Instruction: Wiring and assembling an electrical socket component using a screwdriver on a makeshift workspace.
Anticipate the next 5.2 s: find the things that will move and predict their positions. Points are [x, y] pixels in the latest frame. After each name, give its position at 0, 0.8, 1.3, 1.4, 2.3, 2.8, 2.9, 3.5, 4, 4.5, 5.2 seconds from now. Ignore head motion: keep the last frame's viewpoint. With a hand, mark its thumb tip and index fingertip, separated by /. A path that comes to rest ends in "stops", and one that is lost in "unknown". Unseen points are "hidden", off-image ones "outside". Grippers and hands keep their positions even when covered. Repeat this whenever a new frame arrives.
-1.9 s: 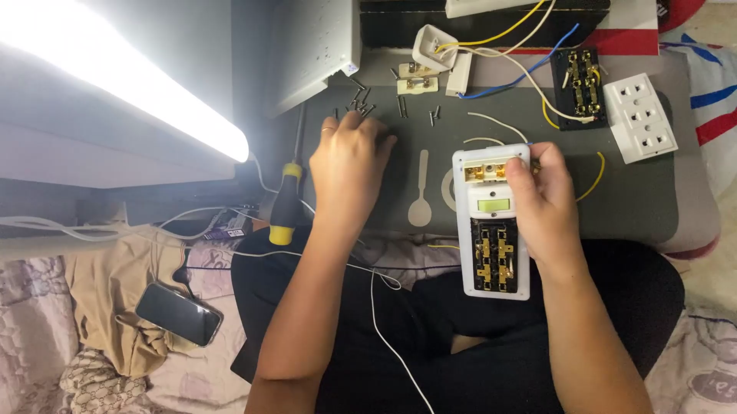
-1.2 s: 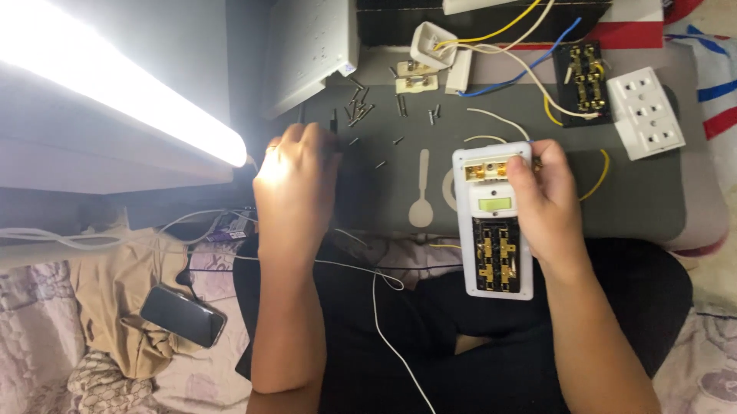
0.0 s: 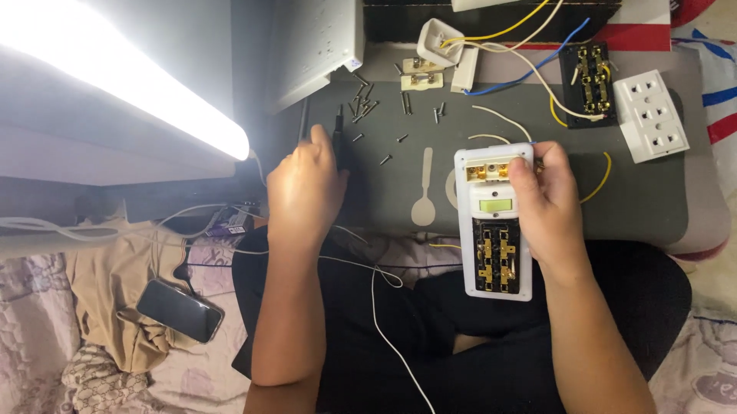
white socket panel with fuse holder and green switch: [495, 221] [496, 221] [493, 222] [494, 222] [495, 221] [498, 221] [499, 221] [497, 221] [498, 222] [503, 220] [522, 219]
small black screwdriver with blue cap: [339, 143] [337, 134] [382, 109] [393, 109] [410, 110] [463, 150] [466, 151] [489, 162] [498, 170] [503, 161] [570, 162]
small metal screw: [442, 108] [442, 108] [442, 108] [442, 108] [450, 108] [497, 164] [498, 166] hidden hidden hidden hidden
left hand: [337, 176]/[322, 158] [361, 137]/[336, 147] [402, 105]/[394, 99] [405, 103]/[397, 98] [411, 111]/[402, 100] [452, 162]/[436, 144] [454, 164]/[438, 146] [474, 171]/[463, 157] [481, 179]/[474, 167] [475, 174]/[471, 160] [483, 198]/[479, 198]
right hand: [516, 159]/[516, 157] [518, 160]/[521, 162] [515, 158]/[512, 156] [515, 157]/[512, 157] [510, 157]/[508, 159] [517, 152]/[509, 154] [517, 152]/[509, 155] [514, 154]/[507, 158] [519, 155]/[510, 158] [524, 152]/[512, 157] [550, 165]/[566, 158]

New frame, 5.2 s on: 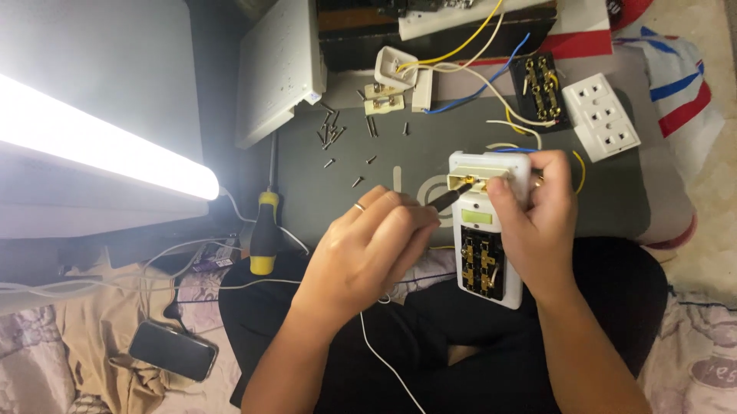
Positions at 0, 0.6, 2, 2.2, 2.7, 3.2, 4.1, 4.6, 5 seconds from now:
white socket panel with fuse holder and green switch: [488, 228] [511, 220] [497, 190] [492, 190] [496, 186] [504, 188] [497, 184] stops
small black screwdriver with blue cap: [442, 201] [444, 205] [406, 195] [404, 198] [416, 193] [425, 196] stops
left hand: [433, 218]/[430, 217] [430, 222]/[427, 208] [405, 207]/[412, 195] [403, 205]/[406, 205] [406, 196]/[416, 201] [419, 203]/[428, 210] [423, 202]/[434, 221] [423, 200]/[429, 208] [424, 197]/[436, 212]
right hand: [505, 175]/[521, 166] [517, 184]/[548, 170] [457, 173]/[503, 157] [452, 172]/[496, 155] [461, 167]/[499, 152] [459, 183]/[508, 157] [457, 186]/[501, 160] stops

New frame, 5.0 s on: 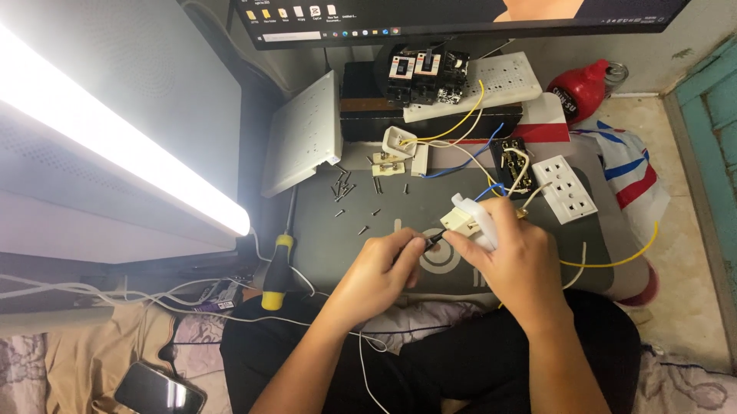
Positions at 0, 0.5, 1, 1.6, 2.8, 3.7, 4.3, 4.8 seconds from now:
left hand: [421, 241]/[431, 255] [423, 242]/[430, 258] [421, 241]/[423, 257] [432, 248]/[431, 241] [428, 245]/[429, 244] [431, 249]/[427, 242] [434, 249]/[421, 246] [428, 244]/[425, 251]

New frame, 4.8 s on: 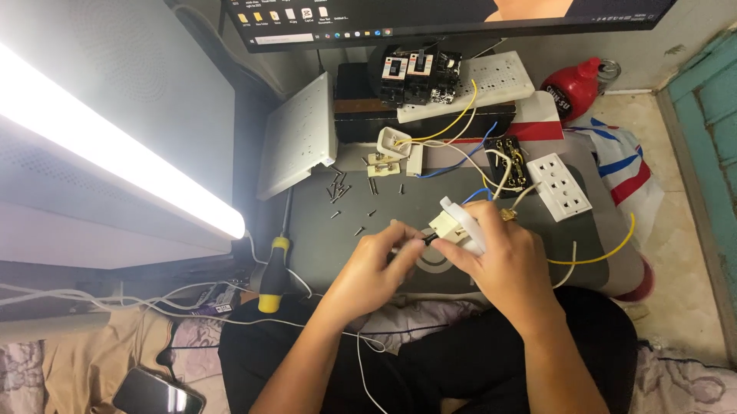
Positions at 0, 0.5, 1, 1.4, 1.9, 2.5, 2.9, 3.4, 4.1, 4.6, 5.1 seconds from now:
white socket panel with fuse holder and green switch: [470, 236] [468, 236] [468, 236] [499, 246] [473, 267] [447, 269] [446, 271] [448, 272] [443, 269] [430, 246] [432, 244]
small black screwdriver with blue cap: [419, 243] [415, 243] [413, 243] [353, 224] [309, 199] [313, 221] stops
left hand: [423, 244]/[420, 251] [421, 245]/[421, 251] [422, 250]/[422, 243] [356, 233]/[367, 215] [311, 245]/[309, 214] [418, 234]/[429, 201] [418, 232]/[434, 210] [422, 231]/[438, 208] [414, 228]/[428, 205] [395, 216]/[406, 188] [420, 246]/[401, 180]
right hand: [435, 243]/[468, 218] [433, 244]/[466, 219] [434, 241]/[467, 217] [479, 225]/[518, 208] [489, 231]/[488, 207] [460, 220]/[460, 210] [459, 223]/[459, 210] [464, 225]/[462, 212] [460, 225]/[454, 208] [444, 249]/[455, 196] [449, 241]/[461, 190]

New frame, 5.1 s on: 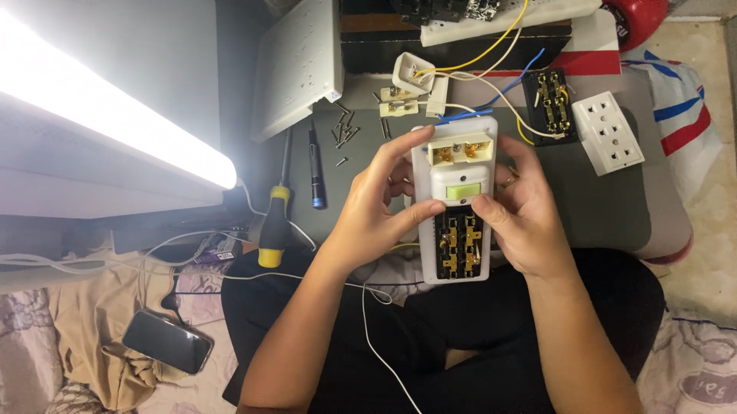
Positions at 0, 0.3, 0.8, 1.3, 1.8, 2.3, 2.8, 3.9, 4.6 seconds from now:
white socket panel with fuse holder and green switch: [457, 201] [467, 195] [465, 198] [464, 198] [463, 200] [463, 201] [481, 194] [517, 192] [519, 195]
small black screwdriver with blue cap: [316, 169] [316, 169] [316, 169] [316, 169] [316, 169] [316, 169] [312, 147] [466, 204] [461, 214]
left hand: [445, 204]/[427, 121] [346, 152]/[333, 146] [447, 196]/[436, 174] [445, 197]/[443, 166] [444, 196]/[445, 166] [444, 196]/[443, 171] [317, 183]/[297, 157] [446, 213]/[445, 204] [444, 225]/[448, 212]
right hand: [477, 197]/[495, 136] [483, 188]/[507, 134] [474, 191]/[503, 140] [477, 184]/[495, 136] [474, 187]/[494, 138] [476, 186]/[493, 137] [493, 175]/[522, 125] [517, 186]/[574, 134] [510, 197]/[569, 143]

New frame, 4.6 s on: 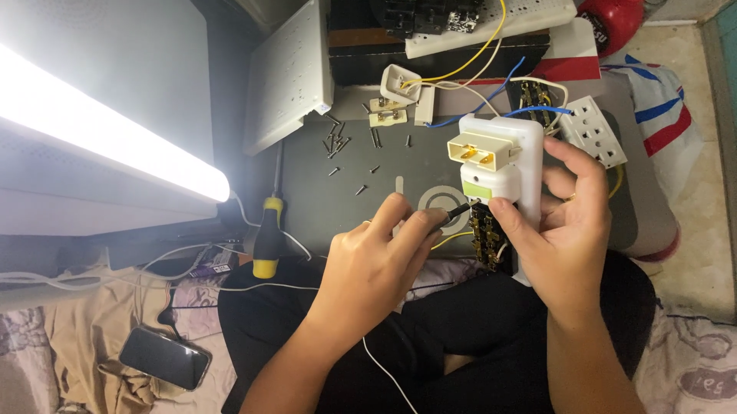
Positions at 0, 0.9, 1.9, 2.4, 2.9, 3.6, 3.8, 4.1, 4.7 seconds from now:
white socket panel with fuse holder and green switch: [502, 198] [494, 198] [485, 203] [477, 207] [497, 197] [491, 192] stops
small black screwdriver with blue cap: [444, 217] [435, 218] [433, 215] [424, 195] [440, 204] [427, 196] [420, 195] stops
left hand: [431, 230]/[434, 216] [437, 230]/[432, 211] [427, 229]/[423, 220] [415, 208]/[413, 203] [421, 216]/[432, 207] [427, 207]/[422, 195] [422, 202]/[412, 198] [422, 202]/[416, 193] [425, 202]/[420, 193]
right hand: [494, 200]/[547, 146] [485, 199]/[532, 147] [478, 199]/[514, 149] [475, 198]/[512, 146] [481, 207]/[524, 158] [472, 198]/[476, 148] [466, 195]/[469, 153] stops

